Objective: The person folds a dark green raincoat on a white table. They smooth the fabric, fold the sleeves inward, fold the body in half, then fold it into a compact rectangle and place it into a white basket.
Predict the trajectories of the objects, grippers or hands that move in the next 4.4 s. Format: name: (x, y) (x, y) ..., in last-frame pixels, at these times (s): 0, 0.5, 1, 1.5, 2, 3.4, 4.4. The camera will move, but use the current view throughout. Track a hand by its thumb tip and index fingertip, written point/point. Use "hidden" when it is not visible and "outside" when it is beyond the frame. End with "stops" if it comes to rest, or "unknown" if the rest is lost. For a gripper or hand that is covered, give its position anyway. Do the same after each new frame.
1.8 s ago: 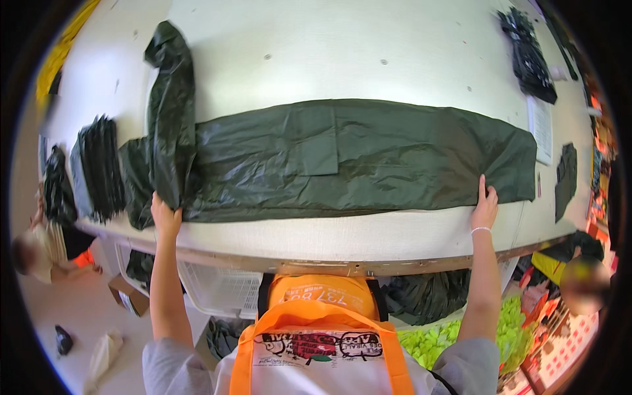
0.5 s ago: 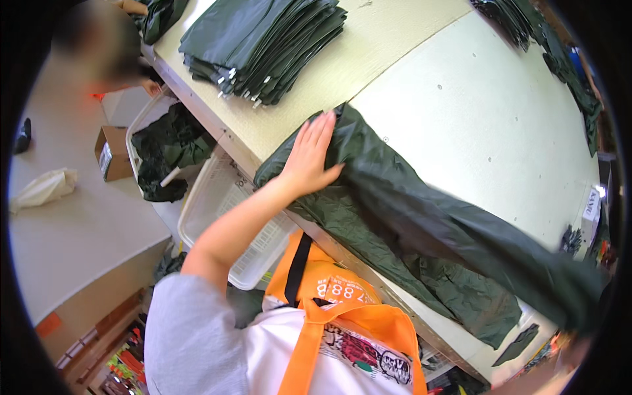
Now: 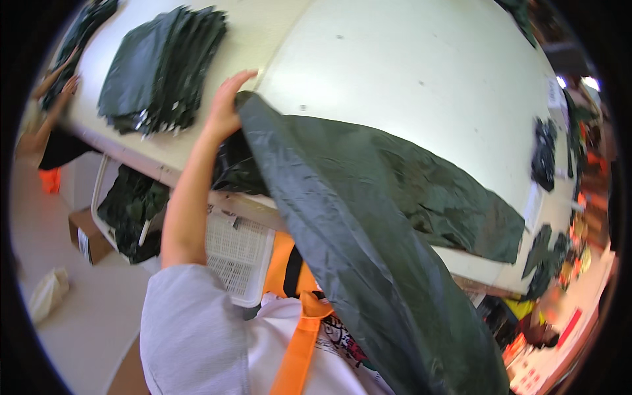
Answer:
dark green raincoat: (365, 188) (378, 185) (402, 194) (423, 205) (422, 201) (409, 184) (331, 155)
left hand: (247, 101)/(249, 82) (290, 116)/(281, 94) (326, 149)/(310, 123) (394, 188)/(401, 155) (343, 142)/(320, 116) (444, 213)/(450, 187) (450, 208)/(447, 190)
right hand: (529, 389)/(534, 380) (517, 221)/(509, 228) (464, 213)/(475, 197) (488, 252)/(487, 260) (497, 226)/(504, 216) (482, 247)/(477, 247) (309, 223)/(304, 175)

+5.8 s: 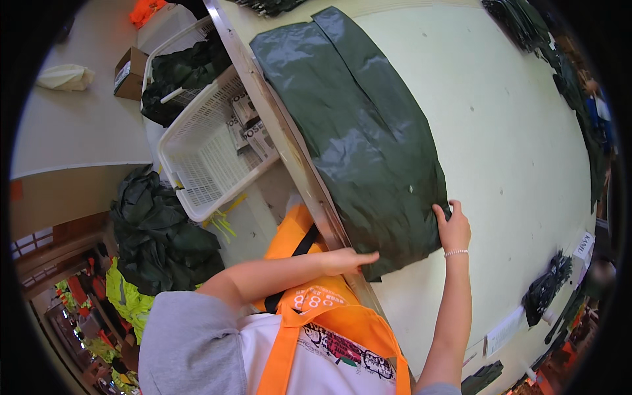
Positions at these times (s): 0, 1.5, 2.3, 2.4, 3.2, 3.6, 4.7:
dark green raincoat: (360, 143) (330, 86) (330, 94) (331, 95) (346, 118) (340, 119) (334, 130)
left hand: (376, 256)/(365, 265) (276, 63)/(270, 63) (276, 77)/(259, 61) (278, 77)/(263, 61) (274, 90)/(273, 89) (267, 85)/(277, 93) (313, 72)/(319, 37)
right hand: (439, 206)/(456, 197) (339, 25)/(343, 37) (354, 43)/(351, 27) (352, 43)/(346, 27) (362, 38)/(362, 51) (358, 43)/(363, 53) (332, 37)/(347, 46)

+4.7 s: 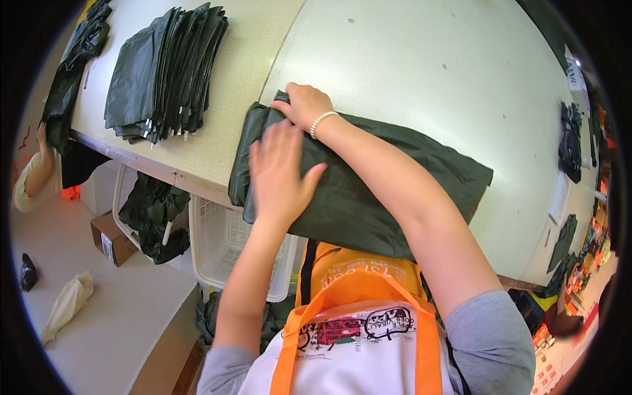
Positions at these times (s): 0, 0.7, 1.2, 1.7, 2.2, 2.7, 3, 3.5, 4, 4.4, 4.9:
dark green raincoat: (355, 188) (360, 178) (369, 172) (371, 179) (388, 180) (389, 171) (388, 184) (392, 171) (419, 186) (412, 182) (399, 205)
right hand: (276, 104)/(295, 97) (449, 146)/(459, 137) (377, 158)/(376, 134) (455, 216)/(476, 189) (371, 153)/(377, 120) (430, 178)/(435, 169) (419, 195)/(439, 170) (429, 104)/(420, 108) (453, 238)/(447, 220) (424, 176)/(430, 155) (426, 211)/(456, 194)

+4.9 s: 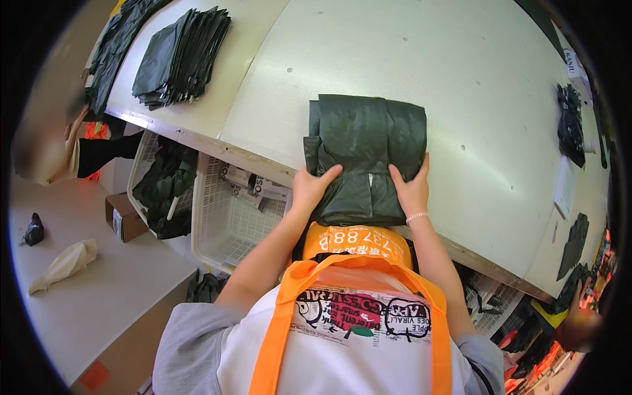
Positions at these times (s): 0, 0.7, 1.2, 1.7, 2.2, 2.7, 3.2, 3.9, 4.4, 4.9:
dark green raincoat: (365, 158) (332, 89) (317, 103) (372, 117) (443, 190) (360, 159) (384, 140) (370, 202) (403, 162) (383, 138)
dark green storage pouch: hidden (149, 61) (151, 53) (231, 48) (339, 104) (338, 90) (364, 67) (343, 121) (438, 90) (409, 79)
left hand: (339, 169)/(318, 160) (341, 143)/(333, 131) (186, 49)/(173, 44) (288, 91)/(280, 69) (360, 137)/(356, 134) (333, 127)/(331, 125) (342, 124)/(334, 128) (397, 169)/(397, 166) (369, 150)/(388, 124) (362, 150)/(363, 129)
right hand: (393, 163)/(430, 152) (313, 124)/(346, 96) (324, 131)/(331, 114) (373, 152)/(388, 122) (429, 224)/(447, 204) (372, 196)/(377, 164) (386, 156)/(395, 143) (361, 165)/(364, 148) (418, 123)/(427, 124) (401, 103)/(407, 111)

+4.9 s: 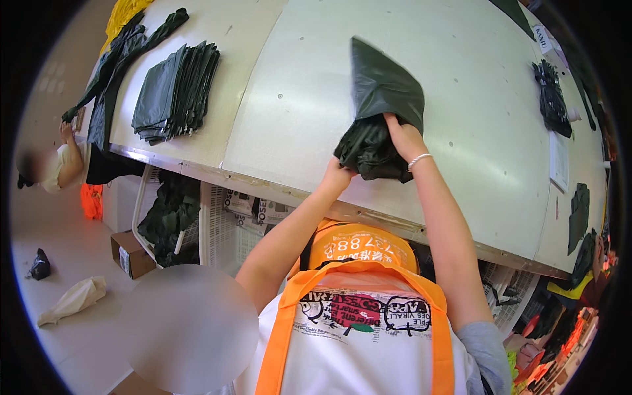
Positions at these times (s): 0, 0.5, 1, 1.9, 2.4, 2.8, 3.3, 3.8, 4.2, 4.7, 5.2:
dark green raincoat: (373, 148) (369, 159) (375, 139) (418, 129) (439, 133) (442, 132) (431, 163) (432, 161) (425, 154) (453, 178) (457, 185)
dark green storage pouch: (387, 89) (376, 100) (369, 95) (390, 103) (400, 104) (403, 103) (405, 121) (417, 130) (419, 135) (435, 154) (424, 172)
left hand: (356, 163)/(353, 144) (367, 180)/(362, 161) (357, 162)/(359, 151) (401, 144)/(427, 122) (413, 149)/(436, 118) (416, 140)/(441, 118) (411, 169)/(433, 161) (430, 170)/(448, 163) (438, 172)/(459, 161) (432, 197)/(446, 193) (436, 216)/(447, 208)
right hand: (384, 113)/(392, 120) (357, 121)/(360, 114) (380, 190)/(377, 180) (400, 163)/(394, 159) (418, 166)/(417, 155) (407, 157)/(407, 156) (443, 188)/(448, 185) (398, 200)/(399, 197) (408, 207)/(407, 208) (433, 218)/(433, 215) (439, 230)/(444, 230)

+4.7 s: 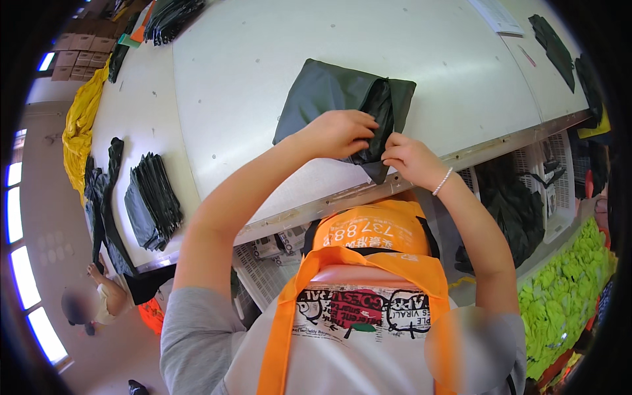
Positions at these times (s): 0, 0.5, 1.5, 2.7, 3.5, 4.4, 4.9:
dark green raincoat: (375, 114) (389, 115) hidden hidden hidden hidden hidden
dark green storage pouch: (341, 109) (348, 129) (339, 145) (351, 146) (346, 143) (347, 140) (344, 135)
left hand: (368, 147)/(380, 132) (390, 159)/(397, 143) (357, 124)/(350, 96) (346, 91)/(346, 94) (367, 94)/(340, 100) (364, 94)/(333, 83) (359, 101)/(325, 94)
right hand: (385, 163)/(385, 160) (402, 169)/(408, 165) (374, 117)/(376, 110) (354, 90)/(357, 91) (393, 145)/(392, 121) (405, 162)/(405, 158) (401, 150)/(399, 116)

